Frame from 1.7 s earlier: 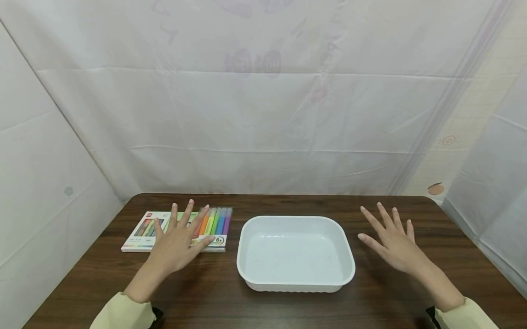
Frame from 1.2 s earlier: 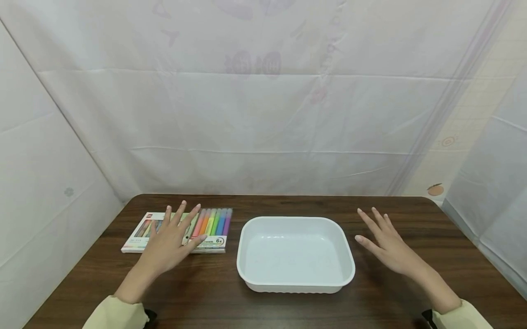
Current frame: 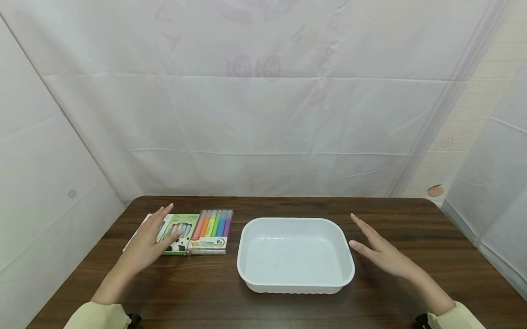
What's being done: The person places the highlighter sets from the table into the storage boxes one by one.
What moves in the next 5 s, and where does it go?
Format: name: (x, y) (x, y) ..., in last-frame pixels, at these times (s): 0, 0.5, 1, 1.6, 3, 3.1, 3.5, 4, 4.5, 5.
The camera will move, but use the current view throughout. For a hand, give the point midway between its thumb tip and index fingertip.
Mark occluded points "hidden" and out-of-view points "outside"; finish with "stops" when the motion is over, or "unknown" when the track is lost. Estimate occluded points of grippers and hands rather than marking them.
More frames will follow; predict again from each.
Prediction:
left hand: (169, 218) (160, 218) (154, 219) (148, 221) (139, 234) (139, 235) (139, 236) (133, 243) (132, 247) (132, 248)
right hand: (346, 229) (342, 233) (338, 235) (335, 239) stops

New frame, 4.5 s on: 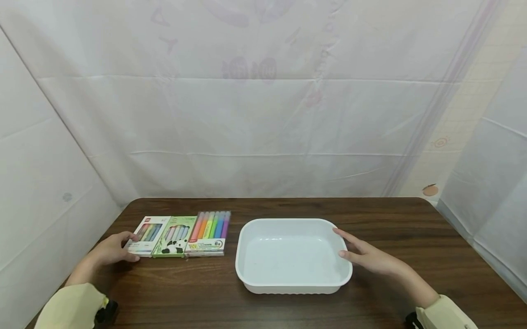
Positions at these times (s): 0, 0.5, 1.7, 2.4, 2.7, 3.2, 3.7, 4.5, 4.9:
left hand: (129, 249) (129, 251) (124, 242) (125, 238) (124, 238) (123, 238) (126, 238) (132, 234) (136, 233)

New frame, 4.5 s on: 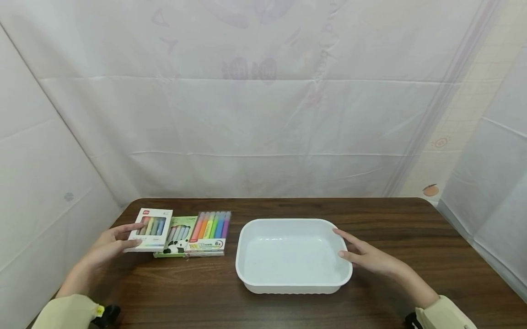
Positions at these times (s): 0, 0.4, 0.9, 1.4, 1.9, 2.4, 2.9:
white box of highlighters: (150, 229) (153, 228) (156, 228) (162, 227) (166, 227) (170, 228) (174, 227)
left hand: (134, 234) (138, 233) (141, 233) (145, 231) (149, 232) (153, 233) (157, 231)

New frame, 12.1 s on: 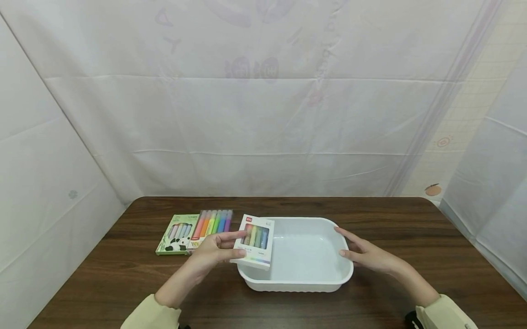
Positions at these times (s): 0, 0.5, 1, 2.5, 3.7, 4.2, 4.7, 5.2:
white box of highlighters: (254, 240) (258, 245) (262, 247) (270, 248) (269, 253) stops
left hand: (239, 244) (242, 247) (247, 247) (263, 251) (256, 248) (256, 247) (250, 246) (240, 247)

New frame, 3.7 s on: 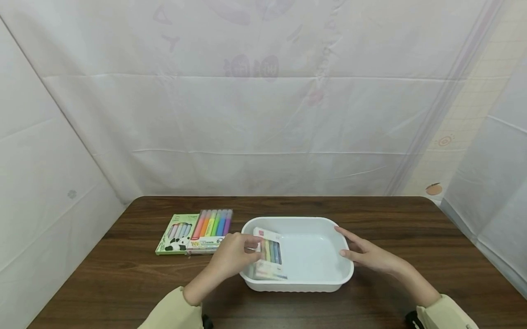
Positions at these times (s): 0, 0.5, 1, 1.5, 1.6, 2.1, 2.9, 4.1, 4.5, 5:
left hand: (256, 248) (256, 247) (250, 246) (240, 247) (238, 247) (228, 246) (219, 244) (189, 240) (185, 239) (181, 238)

